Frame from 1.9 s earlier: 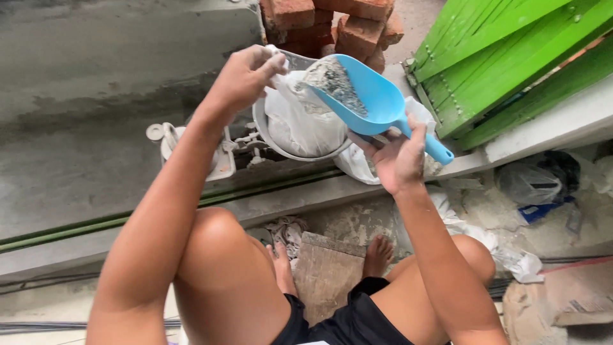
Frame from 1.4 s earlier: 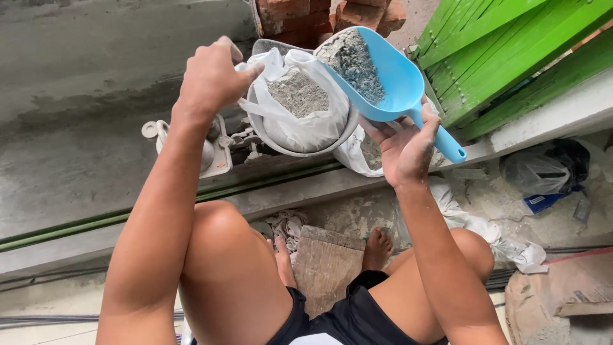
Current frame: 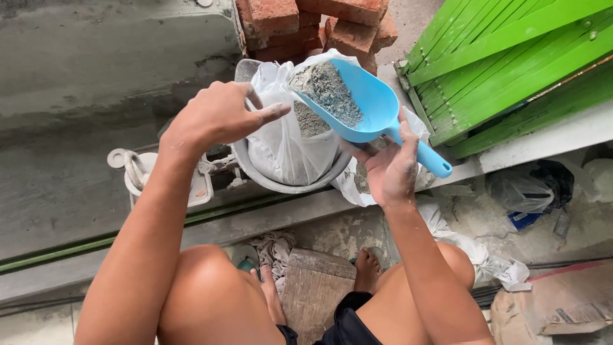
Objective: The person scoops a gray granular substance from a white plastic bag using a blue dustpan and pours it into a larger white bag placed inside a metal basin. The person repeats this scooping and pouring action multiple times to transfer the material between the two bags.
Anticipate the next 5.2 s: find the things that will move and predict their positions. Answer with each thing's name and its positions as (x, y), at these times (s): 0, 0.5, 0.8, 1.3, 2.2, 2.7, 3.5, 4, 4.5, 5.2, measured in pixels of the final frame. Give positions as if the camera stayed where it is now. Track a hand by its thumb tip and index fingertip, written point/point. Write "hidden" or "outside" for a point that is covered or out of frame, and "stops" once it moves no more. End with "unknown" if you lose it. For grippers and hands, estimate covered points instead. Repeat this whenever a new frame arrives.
blue plastic scoop: (362, 103) (378, 107) (379, 109) (346, 112) (349, 114) (447, 100) (401, 158) (374, 165) (375, 158) (384, 154)
larger translucent white plastic bag: (292, 129) (297, 131) (299, 133) (299, 134) (296, 125) (309, 108) (301, 121) stops
smaller white plastic bag: (369, 168) (369, 168) (369, 168) (369, 168) (369, 168) (369, 168) (369, 168) (391, 143) stops
left hand: (287, 113)/(260, 114) (302, 104)/(280, 83) (292, 81)/(293, 81) (286, 132)/(284, 94) (277, 101)/(269, 128) (326, 145)/(316, 123) (383, 198)/(390, 196) (356, 185)/(358, 180) (355, 188)/(354, 186) (355, 188)/(357, 182)
right hand: (404, 122)/(396, 99) (419, 130)/(411, 103) (421, 131)/(410, 103) (378, 135)/(385, 100) (367, 153)/(378, 117) (506, 136)/(495, 115) (390, 167)/(395, 149) (366, 176)/(367, 158) (383, 157)/(386, 148) (405, 162)/(404, 155)

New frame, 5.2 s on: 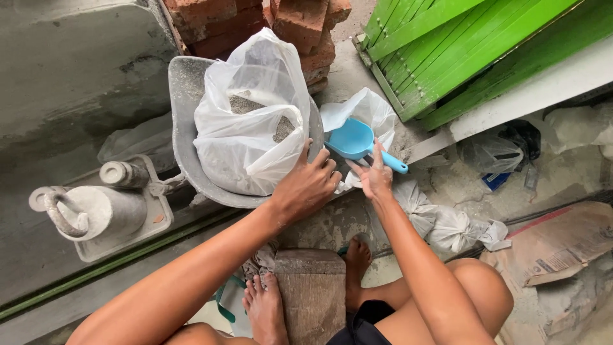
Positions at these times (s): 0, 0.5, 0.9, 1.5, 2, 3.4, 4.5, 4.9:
blue plastic scoop: (354, 140) (405, 144) (441, 102) (368, 93) (315, 126) (417, 94) (362, 135) (337, 140)
larger translucent white plastic bag: (253, 123) (253, 123) (253, 123) (248, 143) (247, 144) (259, 121) (255, 124) (255, 124)
smaller white plastic bag: (356, 129) (360, 149) (359, 169) (359, 169) (359, 169) (359, 169) (353, 142) (358, 136)
left hand: (329, 185)/(331, 178) (330, 181)/(341, 173) (264, 138)/(238, 127) (193, 127)/(206, 144) (197, 122)/(224, 129) (217, 104)/(209, 104) (315, 197)/(319, 192) (314, 204)/(324, 192)
right hand: (377, 145)/(375, 138) (442, 156)/(431, 149) (500, 129)/(463, 113) (447, 120)/(406, 90) (347, 143)/(353, 97) (475, 125)/(469, 102) (351, 145)/(354, 129) (332, 150)/(328, 137)

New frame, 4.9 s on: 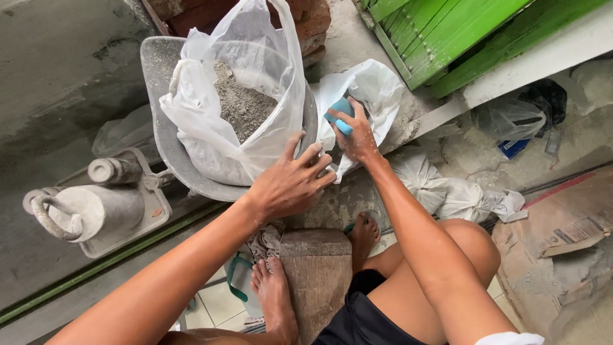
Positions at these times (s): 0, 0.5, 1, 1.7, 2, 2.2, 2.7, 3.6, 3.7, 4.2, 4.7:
blue plastic scoop: (339, 114) (343, 115) (350, 116) (417, 99) (431, 74) (405, 55) (322, 53) (288, 92) (296, 84) (424, 59) (370, 114)
larger translucent white plastic bag: (238, 105) (238, 105) (238, 105) (238, 105) (238, 105) (238, 105) (237, 123) (236, 127) (237, 123) (242, 103) (242, 103)
smaller white plastic bag: (356, 113) (355, 112) (352, 117) (364, 142) (369, 203) stops
left hand: (315, 187)/(324, 174) (313, 185)/(325, 173) (312, 185)/(323, 174) (316, 177)/(321, 169) (326, 166)/(329, 151) (243, 76)/(205, 37) (155, 67)/(178, 98) (145, 70)/(174, 116) (129, 59)/(159, 107) (319, 90)/(285, 51) (360, 138)/(350, 122)
right hand: (334, 126)/(329, 112) (346, 106)/(344, 96) (363, 109)/(361, 99) (479, 98)/(450, 93) (518, 84)/(469, 81) (506, 77)/(437, 60) (406, 57)/(368, 24) (339, 110)/(325, 68) (350, 119)/(337, 70) (484, 82)/(479, 59) (367, 130)/(362, 122)

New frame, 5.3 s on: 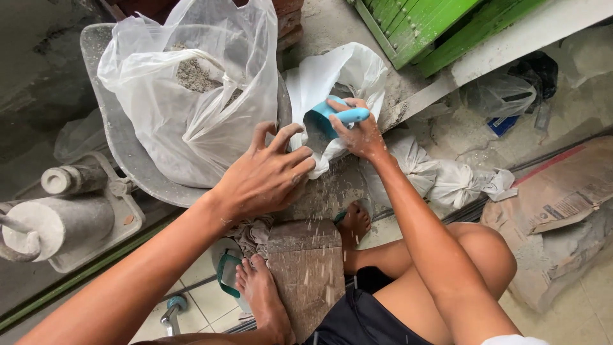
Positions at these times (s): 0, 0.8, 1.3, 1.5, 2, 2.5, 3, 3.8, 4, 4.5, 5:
blue plastic scoop: (327, 119) (330, 105) (355, 86) (355, 93) (333, 96) (349, 86) (412, 74) (293, 44) (281, 44) (253, 63) (225, 89)
larger translucent white plastic bag: (196, 96) (196, 96) (196, 96) (196, 96) (196, 96) (196, 96) (196, 96) (208, 109) (207, 104) (209, 109) (194, 118)
smaller white plastic bag: (337, 101) (313, 131) (316, 128) (323, 116) (322, 109) (328, 114) (328, 157) stops
left hand: (302, 173)/(300, 169) (305, 164)/(305, 156) (306, 169)/(307, 156) (309, 176)/(314, 160) (299, 177)/(309, 164) (296, 175)/(305, 158) (172, 102)/(186, 22) (159, 108)/(153, 32) (164, 116)/(151, 89) (172, 103)/(162, 82) (104, 131)/(96, 123)
right hand: (332, 118)/(331, 100) (338, 99)/(338, 84) (376, 89)/(381, 71) (347, 99)/(362, 82) (339, 90)/(344, 73) (376, 91)/(373, 82) (474, 88)/(438, 79) (389, 56)/(349, 4) (362, 47)/(338, 0) (308, 66)/(301, 13) (272, 109)/(263, 53)

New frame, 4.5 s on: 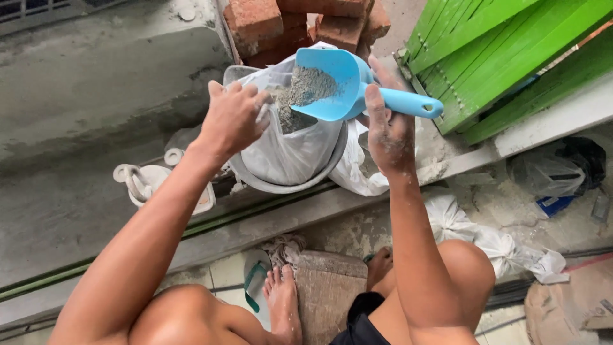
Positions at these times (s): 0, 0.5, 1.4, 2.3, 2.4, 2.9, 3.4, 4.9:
blue plastic scoop: (337, 86) (318, 96) (304, 128) (421, 69) (452, 76) (401, 147) (388, 147) (395, 135)
smaller white plastic bag: (364, 158) (364, 158) (364, 158) (364, 158) (364, 158) (385, 142) (376, 135) (377, 124)
left hand: (269, 114)/(267, 100) (229, 119)/(229, 112) (237, 110)/(241, 88) (269, 135)/(260, 89) (337, 159)/(343, 128) (355, 169)/(359, 165) (361, 180)/(364, 180) (356, 176)/(365, 169)
right hand: (373, 90)/(373, 63) (344, 113)/(346, 79) (321, 149)/(304, 128) (493, 101)/(472, 74) (518, 105)/(506, 81) (399, 157)/(406, 138) (384, 157)/(385, 140) (387, 138)/(394, 126)

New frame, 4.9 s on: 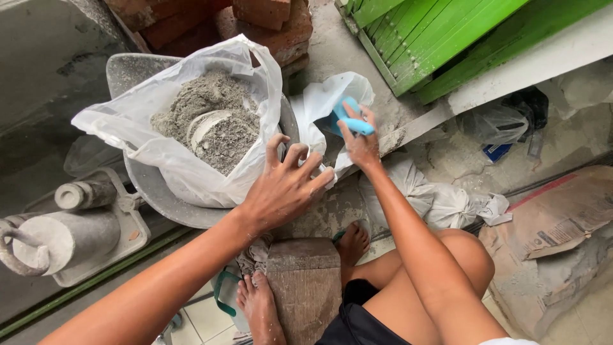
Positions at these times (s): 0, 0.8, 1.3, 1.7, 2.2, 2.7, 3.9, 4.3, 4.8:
blue plastic scoop: (349, 115) (363, 113) (416, 77) (288, 97) (215, 151) (256, 121) (259, 113) (344, 70) (363, 72)
larger translucent white plastic bag: (199, 125) (199, 125) (199, 125) (209, 146) (193, 189) (193, 181) (206, 153) (207, 146) (207, 146)
smaller white plastic bag: (330, 120) (337, 136) (322, 170) stops
left hand: (314, 183)/(323, 175) (316, 189)/(327, 172) (194, 142)/(120, 103) (139, 158)/(120, 161) (85, 151)/(126, 165) (57, 128)/(15, 120) (104, 115)/(109, 116) (205, 92)/(198, 88) (335, 182)/(319, 157)
right hand: (340, 119)/(346, 103) (412, 110)/(392, 105) (503, 108)/(459, 77) (380, 110)/(350, 50) (262, 168)/(245, 117) (279, 152)/(274, 103) (303, 137)/(298, 89) (408, 112)/(412, 71) (408, 123)/(431, 85)

